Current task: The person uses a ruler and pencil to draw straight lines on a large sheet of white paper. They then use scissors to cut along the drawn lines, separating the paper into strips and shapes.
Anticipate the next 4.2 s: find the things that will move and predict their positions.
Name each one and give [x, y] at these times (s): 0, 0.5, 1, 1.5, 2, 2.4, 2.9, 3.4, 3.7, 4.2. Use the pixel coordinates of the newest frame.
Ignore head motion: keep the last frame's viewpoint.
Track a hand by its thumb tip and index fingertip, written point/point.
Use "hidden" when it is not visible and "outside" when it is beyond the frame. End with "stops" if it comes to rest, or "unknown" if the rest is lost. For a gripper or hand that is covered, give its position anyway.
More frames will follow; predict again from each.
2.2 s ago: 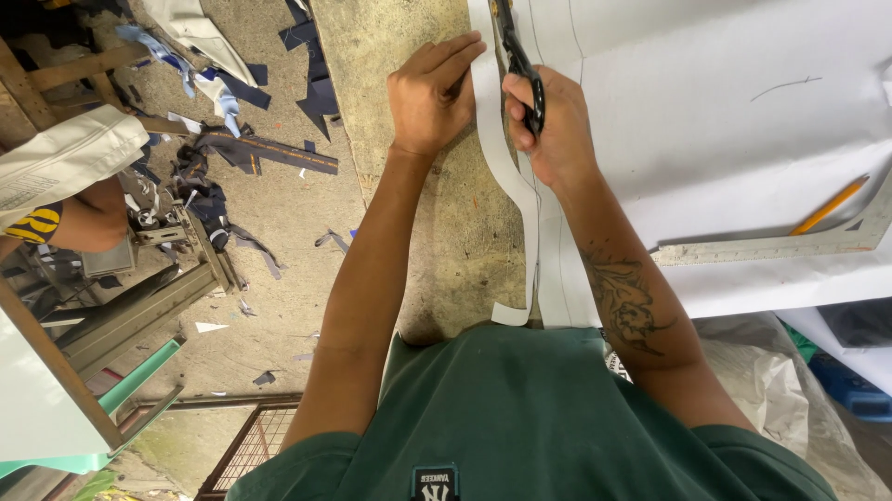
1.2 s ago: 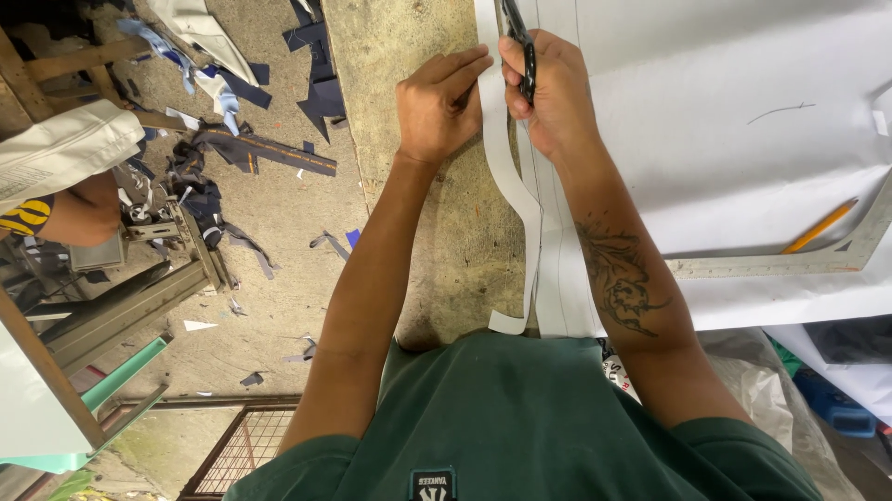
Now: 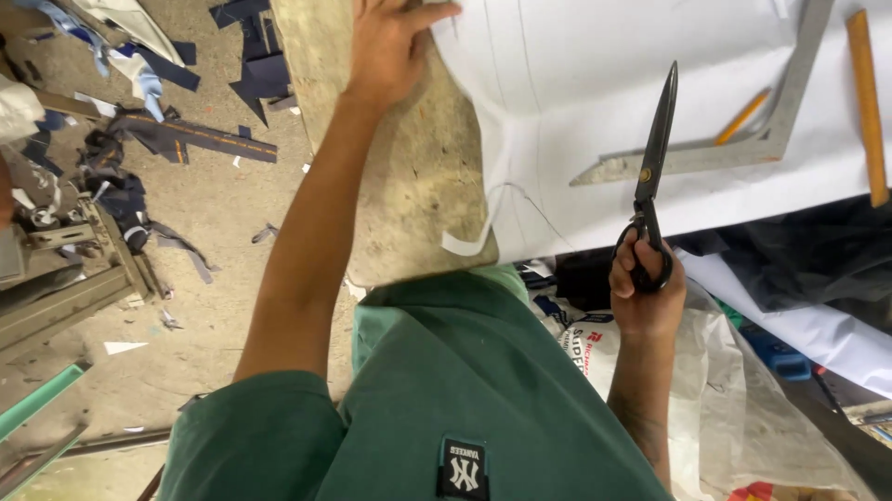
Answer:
black tailor's scissors: [647, 181] [726, 306] [701, 360] [565, 359] [545, 332] [539, 319] [538, 311] [538, 314] [536, 312] [533, 308]
narrow white paper strip: [471, 84] [495, 289] [496, 382] stops
left hand: [413, 31]/[454, 16] [464, 229]/[458, 239] [485, 298]/[481, 296] [493, 251]/[507, 241] [508, 261]/[514, 250] [510, 263]/[516, 256] [512, 267]/[516, 262] [507, 263]/[511, 264] [508, 266]/[512, 269] [509, 271]/[511, 272]
right hand: [640, 242]/[627, 238] [708, 350]/[696, 341] [677, 398]/[672, 401] [570, 412]/[572, 406] [563, 382]/[547, 373] [548, 367]/[538, 359] [546, 358]/[538, 351] [550, 360]/[536, 352] [545, 359]/[534, 351] [546, 354]/[531, 346]

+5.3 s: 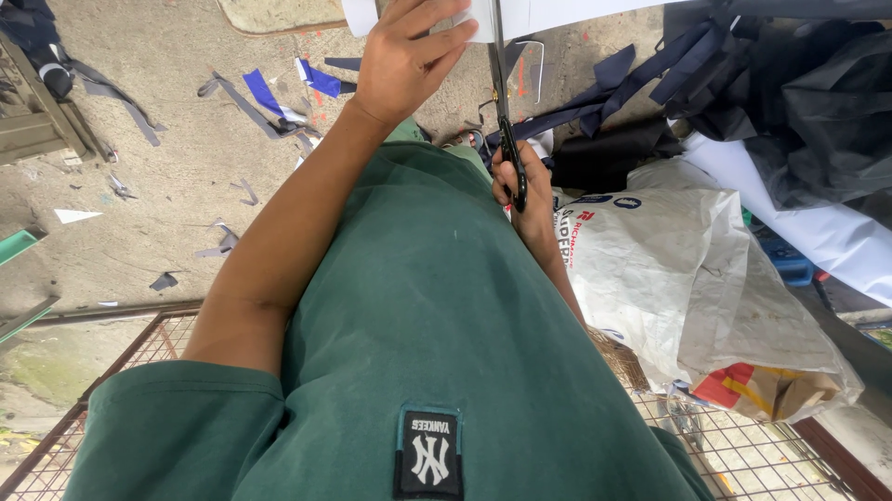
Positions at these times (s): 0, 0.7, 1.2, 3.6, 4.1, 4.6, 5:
black tailor's scissors: [500, 100] [500, 100] [498, 103] [494, 53] [491, 31] [494, 8] outside
right hand: [502, 164]/[494, 165] [501, 163]/[493, 165] [494, 164]/[493, 167] [490, 120]/[491, 129] [486, 102]/[487, 109] [491, 81]/[490, 93] [485, 72]/[486, 81]

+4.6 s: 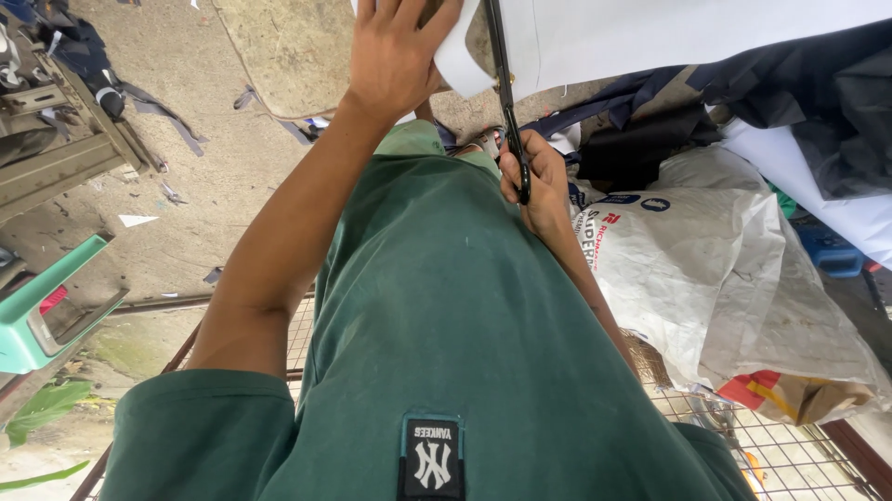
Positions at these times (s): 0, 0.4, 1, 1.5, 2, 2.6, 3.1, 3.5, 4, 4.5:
black tailor's scissors: [505, 84] [500, 70] [497, 42] [498, 17] outside outside outside outside outside outside
wider white paper strip: [466, 54] [456, 47] [458, 19] outside outside outside outside outside outside outside
right hand: [502, 153]/[503, 156] [497, 143]/[499, 144] [495, 118]/[496, 123] [494, 90]/[495, 99] [490, 70]/[494, 83] [481, 45]/[488, 61] [478, 16]/[478, 32] [475, 0]/[477, 18] outside outside

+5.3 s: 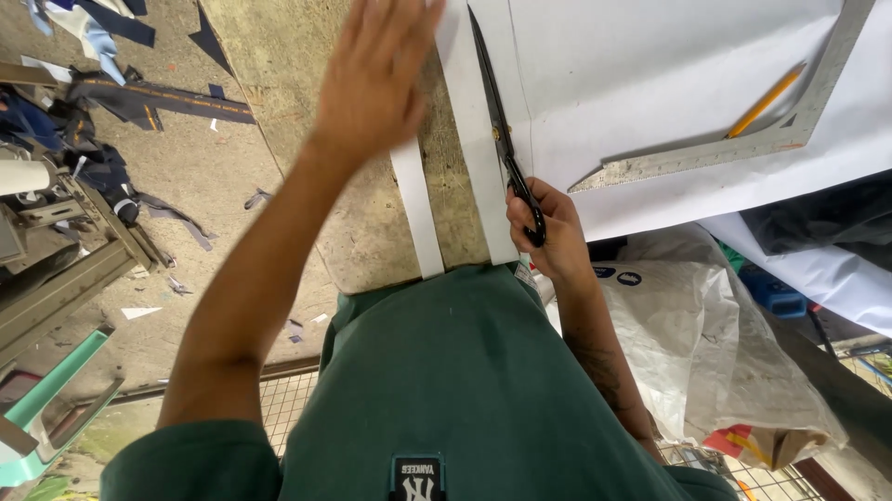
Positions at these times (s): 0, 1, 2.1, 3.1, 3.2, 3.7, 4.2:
black tailor's scissors: [502, 135] [494, 118] [484, 62] [473, 13] [471, 1] outside outside
wider white paper strip: [474, 125] [474, 125] [452, 94] [443, 59] stops
left hand: [420, 86]/[438, 21] [436, 62]/[438, 2] [431, 42]/outside [430, 59]/[448, 6] stops
right hand: [512, 200]/[514, 208] [496, 187]/[500, 191] [486, 137]/[489, 144] [475, 95]/[485, 110] [472, 85]/[484, 102] [467, 72]/[479, 84] [461, 43]/[468, 54]

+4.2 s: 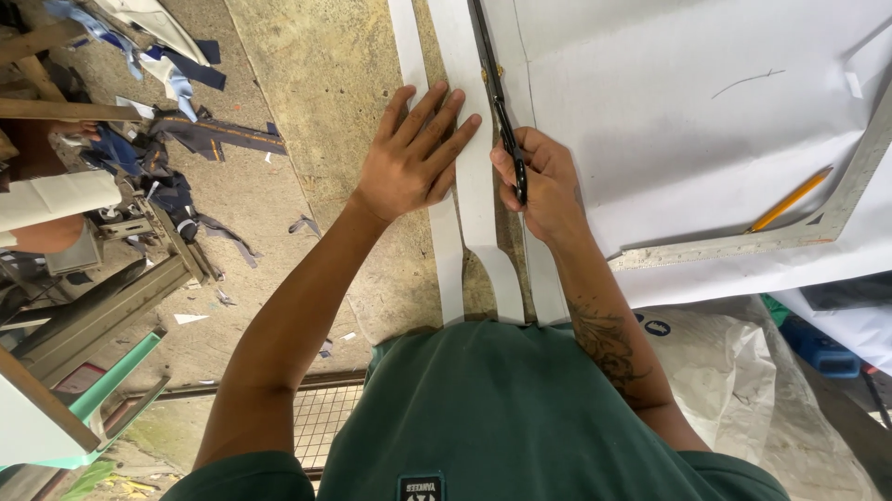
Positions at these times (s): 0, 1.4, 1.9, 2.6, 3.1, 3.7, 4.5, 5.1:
black tailor's scissors: [492, 77] [477, 15] outside outside outside outside [586, 203] [698, 357]
wider white paper strip: [474, 156] [468, 151] [468, 158] [468, 156] [466, 154] [465, 151] [487, 212] [529, 321]
left hand: [462, 160]/[479, 118] [460, 156]/[481, 122] [452, 158]/[473, 121] [450, 159]/[471, 123] [451, 161]/[471, 124] [449, 158]/[471, 123] [462, 150]/[478, 120] [529, 280]/[549, 273]
right hand: [490, 151]/[496, 157] [476, 88]/[484, 102] [464, 67]/[484, 88] [454, 30]/[477, 57] [454, 7]/[475, 37] outside/[469, 27] [586, 277]/[586, 281] [673, 417]/[660, 402]

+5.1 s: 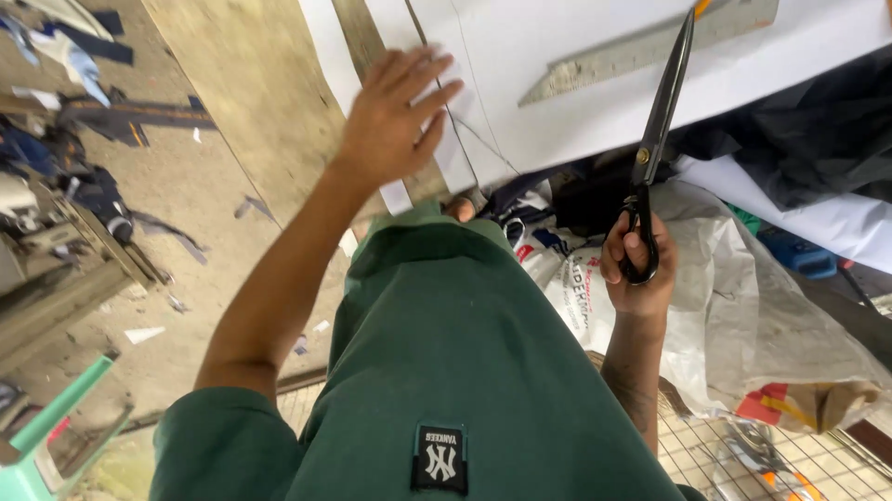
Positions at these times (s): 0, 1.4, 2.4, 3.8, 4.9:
black tailor's scissors: [645, 160] [536, 268] [530, 249] [528, 242] [525, 239]
wider white paper strip: [425, 97] [460, 222] [460, 222] hidden hidden
left hand: [441, 105]/[460, 87] [488, 180]/[472, 213] [490, 183]/[470, 167] [487, 198]/[500, 189] [487, 199]/[500, 189]
right hand: [632, 237]/[618, 233] [554, 328]/[542, 315] [543, 303]/[535, 293] [536, 294]/[535, 290] [523, 288]/[534, 288]

